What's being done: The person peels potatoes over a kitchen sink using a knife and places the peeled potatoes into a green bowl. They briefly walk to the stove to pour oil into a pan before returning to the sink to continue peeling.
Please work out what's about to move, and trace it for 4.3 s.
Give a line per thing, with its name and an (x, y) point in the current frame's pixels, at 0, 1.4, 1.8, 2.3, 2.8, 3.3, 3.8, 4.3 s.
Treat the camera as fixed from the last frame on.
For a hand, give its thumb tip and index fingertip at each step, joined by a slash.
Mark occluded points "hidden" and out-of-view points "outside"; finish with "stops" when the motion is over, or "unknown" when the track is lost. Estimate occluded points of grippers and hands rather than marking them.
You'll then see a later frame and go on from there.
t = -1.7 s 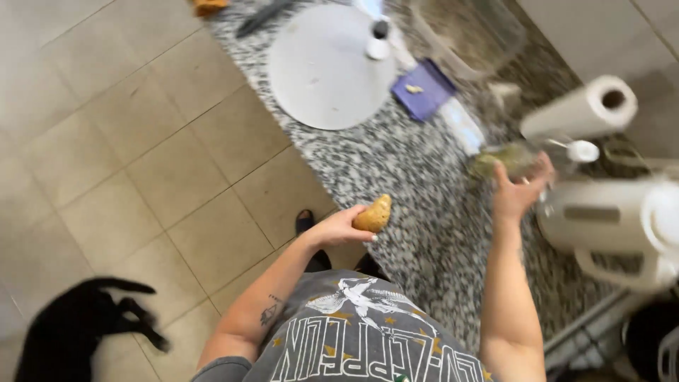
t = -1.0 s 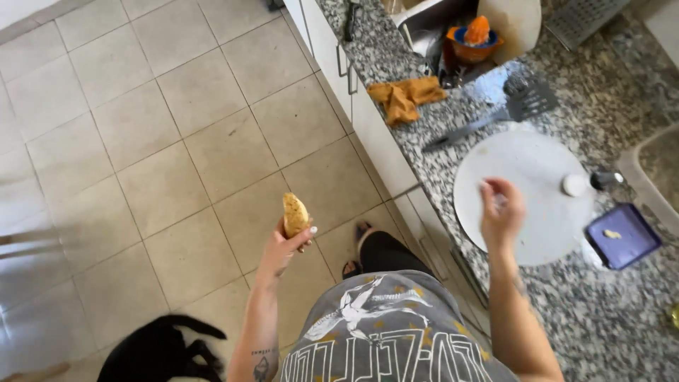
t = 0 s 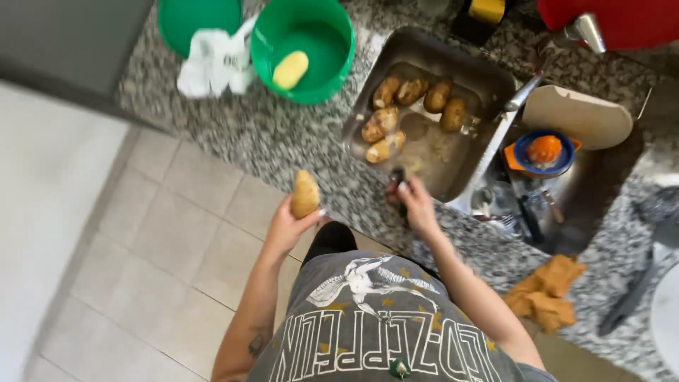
oblong potato: (304, 194) (377, 144) (373, 143) (377, 136) (369, 133) (374, 128) (372, 132) (382, 125)
black-handled knife: (398, 176) (436, 132) (393, 149) (423, 133) (399, 125) (414, 118) (424, 126) (416, 110)
left hand: (330, 214)/(310, 192) (366, 175)/(372, 148) (364, 178)/(373, 156) (361, 168)/(373, 140) (367, 162)/(374, 130) (364, 162)/(375, 132) (366, 165)/(380, 133) (368, 130)/(390, 119)
right hand: (403, 188)/(397, 183) (446, 177)/(441, 157) (425, 188)/(418, 164) (432, 177)/(438, 155) (414, 177)/(412, 152) (424, 173)/(419, 146) (432, 179)/(429, 154) (426, 164)/(436, 141)

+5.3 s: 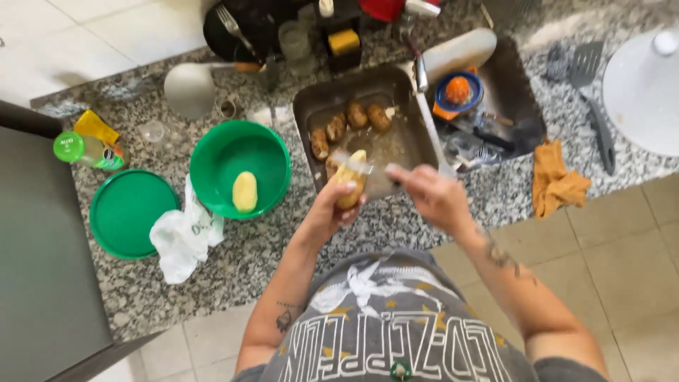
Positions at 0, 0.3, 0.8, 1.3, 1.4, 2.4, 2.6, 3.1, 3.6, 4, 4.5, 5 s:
oblong potato: (351, 179) (351, 175) (346, 179) (348, 178) (338, 178) (344, 181) (346, 182) (358, 188) (356, 190) (352, 188) (371, 176) (371, 171)
black-handled knife: (377, 171) (380, 172) (375, 177) (378, 144) (369, 168) (396, 144) (384, 156) (368, 151) (359, 155) (397, 170) (408, 157) (409, 147)
left hand: (355, 187)/(357, 179) (362, 203)/(350, 183) (343, 196)/(357, 188) (344, 164)/(356, 157) (318, 162)/(338, 159) (357, 206)/(352, 170) (359, 205)/(349, 168) (364, 191)/(352, 162) (376, 210)/(355, 182) (366, 208)/(349, 186) (383, 193)/(367, 172) (391, 183)/(374, 162)
right hand: (409, 187)/(393, 173) (409, 181)/(393, 170) (409, 181)/(396, 168) (370, 174)/(364, 164) (378, 177)/(367, 172) (421, 163)/(406, 152) (409, 170)/(396, 160) (378, 166)/(372, 151) (375, 178)/(372, 158) (417, 193)/(406, 178) (429, 177)/(419, 162) (431, 155)/(424, 150)

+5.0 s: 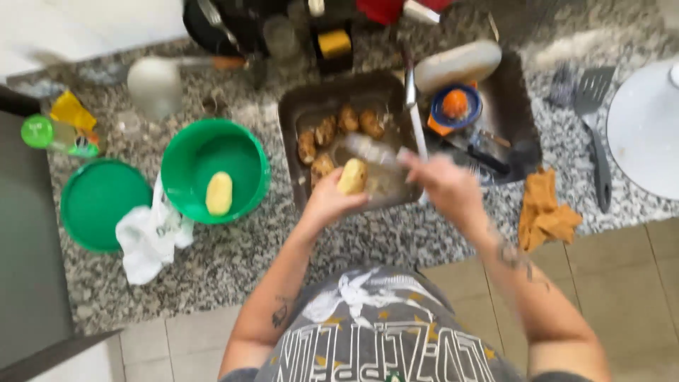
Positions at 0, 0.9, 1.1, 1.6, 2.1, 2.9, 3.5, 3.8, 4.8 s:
oblong potato: (352, 177) (343, 173) (346, 169) (342, 167) (347, 174) (349, 170) (346, 173) (349, 174) (340, 178)
black-handled knife: (390, 158) (388, 141) (372, 163) (370, 162) (381, 153) (401, 137) (374, 179) (376, 156) (363, 178)
left hand: (371, 192)/(357, 167) (365, 197)/(354, 174) (366, 194)/(358, 182) (365, 194)/(354, 174) (367, 201)/(356, 175) (363, 202)/(350, 155) (362, 200)/(347, 155) (365, 205)/(349, 157) (329, 153)/(347, 167)
right hand: (413, 169)/(406, 163) (405, 161)/(394, 154) (401, 177)/(385, 164) (391, 176)/(378, 165) (401, 163)/(388, 152) (411, 163)/(400, 148) (402, 172)/(387, 160) (404, 165)/(395, 154) (394, 168)/(381, 163)

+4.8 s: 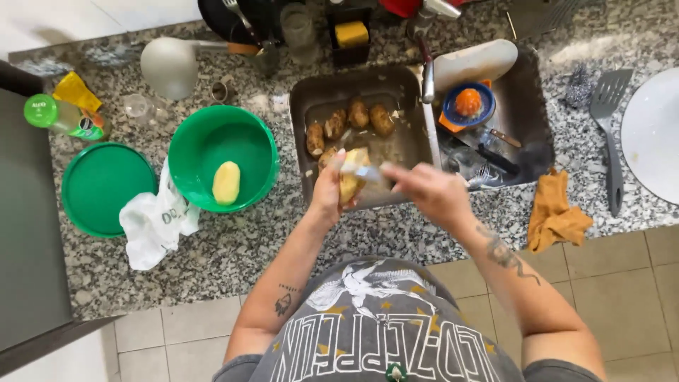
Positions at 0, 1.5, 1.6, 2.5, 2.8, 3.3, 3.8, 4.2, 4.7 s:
oblong potato: (351, 175) (352, 169) (349, 172) (343, 166) (341, 167) (344, 168) (337, 167) (336, 164) (341, 162)
black-handled knife: (377, 175) (380, 167) (394, 143) (363, 184) (380, 149) (381, 153) (370, 161) (359, 169) (359, 172)
left hand: (341, 149)/(359, 164) (339, 150)/(354, 165) (337, 151)/(352, 166) (331, 142)/(357, 154) (330, 144)/(352, 156) (331, 147)/(350, 161) (314, 139)/(348, 148) (321, 140)/(347, 139) (325, 141)/(349, 144)
right hand: (408, 166)/(396, 161) (403, 172)/(392, 158) (412, 157)/(404, 140) (380, 194)/(373, 177) (394, 173)/(385, 156) (401, 169)/(389, 154) (390, 176)/(381, 159) (381, 181)/(373, 162) (385, 177)/(373, 162)

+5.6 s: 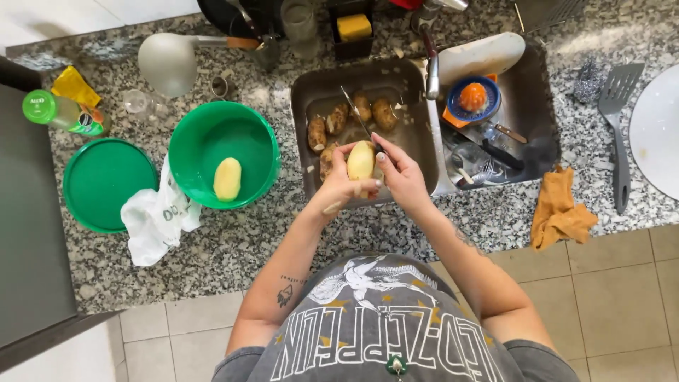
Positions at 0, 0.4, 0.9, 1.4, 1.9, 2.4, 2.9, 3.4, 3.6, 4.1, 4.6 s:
black-handled knife: (366, 129) (368, 148) (382, 168) (404, 129) (412, 134) (383, 157) (394, 146) (384, 159) (409, 128) (372, 173) (374, 164)
left hand: (382, 183)/(356, 146) (371, 182)/(358, 138) (370, 178)/(362, 142) (366, 176)/(358, 143) (369, 183)/(359, 148) (342, 138)/(368, 145) (339, 143)/(360, 148) (339, 145)/(354, 144) (337, 144)/(356, 143) stops
right hand: (381, 155)/(378, 134) (385, 163)/(380, 141) (411, 177)/(395, 161) (416, 154)/(404, 135) (420, 157)/(409, 140) (401, 172)/(394, 150) (410, 168)/(399, 150) (409, 166)/(395, 151) (423, 146)/(416, 127) (392, 182)/(380, 168) (401, 171)/(390, 158)

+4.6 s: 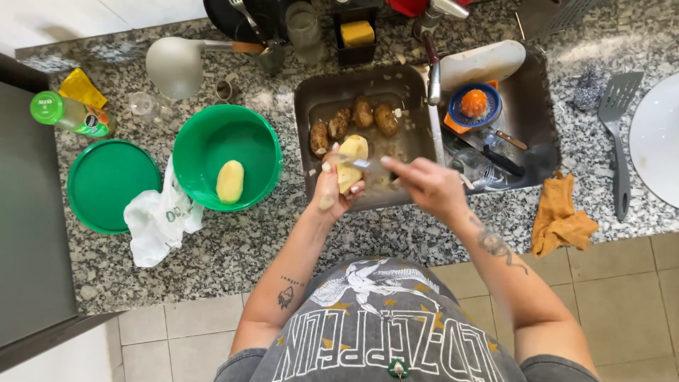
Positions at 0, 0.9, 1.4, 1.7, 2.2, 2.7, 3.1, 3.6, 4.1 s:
oblong potato: (351, 163) (354, 172) (355, 175) (352, 171) (352, 162) (355, 168) (354, 167) (362, 184) (358, 171)
black-handled knife: (373, 166) (372, 148) (406, 136) (414, 127) (399, 146) (391, 148) (403, 137) (408, 154) (412, 137)
left hand: (333, 147)/(357, 157) (337, 144)/(365, 158) (339, 150)/(363, 159) (338, 150)/(362, 159) (375, 178)/(355, 158) (368, 186)/(357, 164) (366, 185)/(353, 161) (368, 196)/(360, 171) (375, 192)/(360, 159)
right hand: (400, 173)/(389, 160) (385, 166)/(380, 146) (422, 155)/(416, 140) (425, 153)/(415, 140) (418, 165)/(411, 149) (414, 162)/(401, 148) (416, 157)/(410, 155) (423, 166)/(412, 152) (426, 164)/(415, 153)

